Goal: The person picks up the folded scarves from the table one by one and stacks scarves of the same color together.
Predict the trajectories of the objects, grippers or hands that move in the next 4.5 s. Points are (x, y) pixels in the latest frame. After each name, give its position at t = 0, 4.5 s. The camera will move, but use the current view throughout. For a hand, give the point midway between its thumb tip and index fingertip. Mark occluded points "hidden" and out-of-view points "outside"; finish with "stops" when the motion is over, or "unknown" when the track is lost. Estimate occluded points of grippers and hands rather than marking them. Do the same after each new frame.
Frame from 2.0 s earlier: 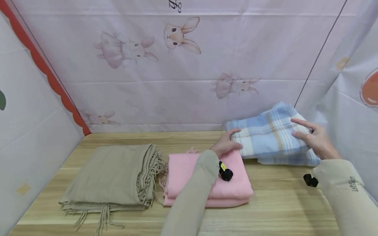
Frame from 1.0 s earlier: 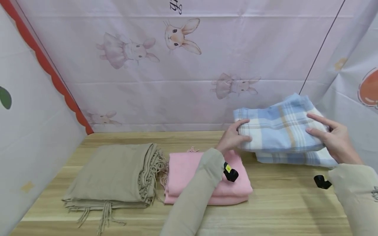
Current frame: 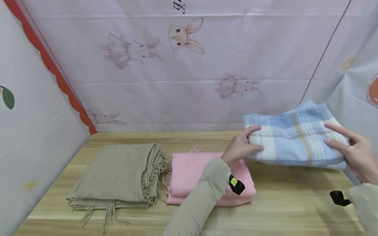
blue plaid folded scarf: (295, 137) (307, 193)
left hand: (261, 138) (264, 154)

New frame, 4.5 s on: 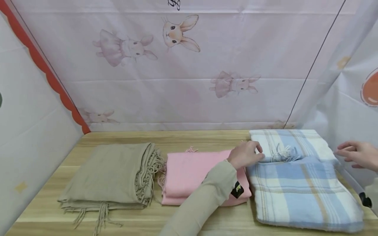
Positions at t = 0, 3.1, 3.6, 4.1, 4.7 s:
white and blue plaid folded scarf: (289, 144) (286, 139) (288, 128) (289, 124) (294, 130)
left hand: (260, 154) (253, 141) (251, 130) (251, 127) (254, 131)

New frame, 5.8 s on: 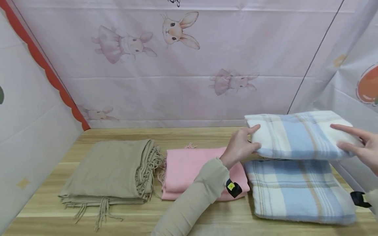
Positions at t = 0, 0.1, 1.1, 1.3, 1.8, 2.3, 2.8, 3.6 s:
blue plaid folded scarf: (298, 189) (298, 189) (298, 189) (298, 189) (298, 189) (298, 199) (292, 188) hidden
white and blue plaid folded scarf: (299, 136) (301, 138) (308, 156) (310, 161) (301, 169) (296, 167) (287, 155) hidden
left hand: (256, 135) (258, 137) (266, 153) (267, 159) (261, 172) (256, 169) (252, 157) unknown
right hand: (328, 129) (331, 132) (340, 151) (342, 157) (330, 168) (319, 168) (310, 155) unknown

